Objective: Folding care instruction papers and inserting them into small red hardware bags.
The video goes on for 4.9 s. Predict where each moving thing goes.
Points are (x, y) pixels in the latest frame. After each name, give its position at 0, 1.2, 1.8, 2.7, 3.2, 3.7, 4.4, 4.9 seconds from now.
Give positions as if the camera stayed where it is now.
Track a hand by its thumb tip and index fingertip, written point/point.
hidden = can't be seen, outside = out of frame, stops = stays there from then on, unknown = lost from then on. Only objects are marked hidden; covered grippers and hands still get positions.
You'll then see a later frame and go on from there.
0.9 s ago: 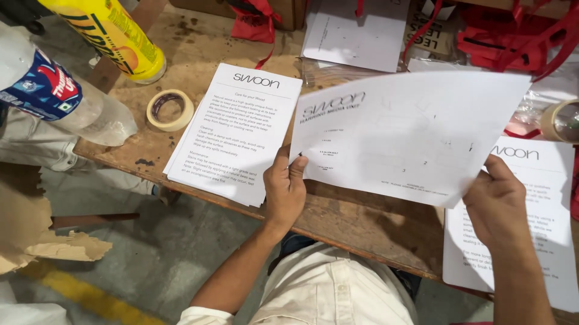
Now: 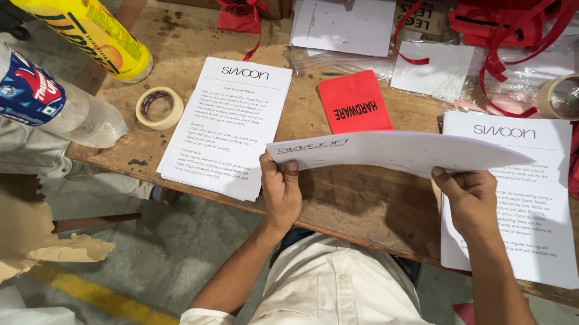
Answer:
white Swoon instruction sheets: (394, 152) (388, 144) (382, 159) (384, 162) (391, 158) (342, 177) (341, 173) (339, 169)
left hand: (293, 162)/(289, 156) (317, 159)/(326, 154) (273, 128)/(298, 116) (294, 132)/(311, 131) (297, 130)/(310, 131) (282, 129)/(307, 121) (297, 127)/(310, 126) (299, 127)/(314, 124)
right hand: (437, 171)/(440, 163) (430, 176)/(434, 156) (419, 181)/(432, 168) (417, 178)/(420, 164) (422, 172)/(430, 159) (377, 220)/(351, 192) (356, 222)/(336, 197) (339, 232)/(335, 196)

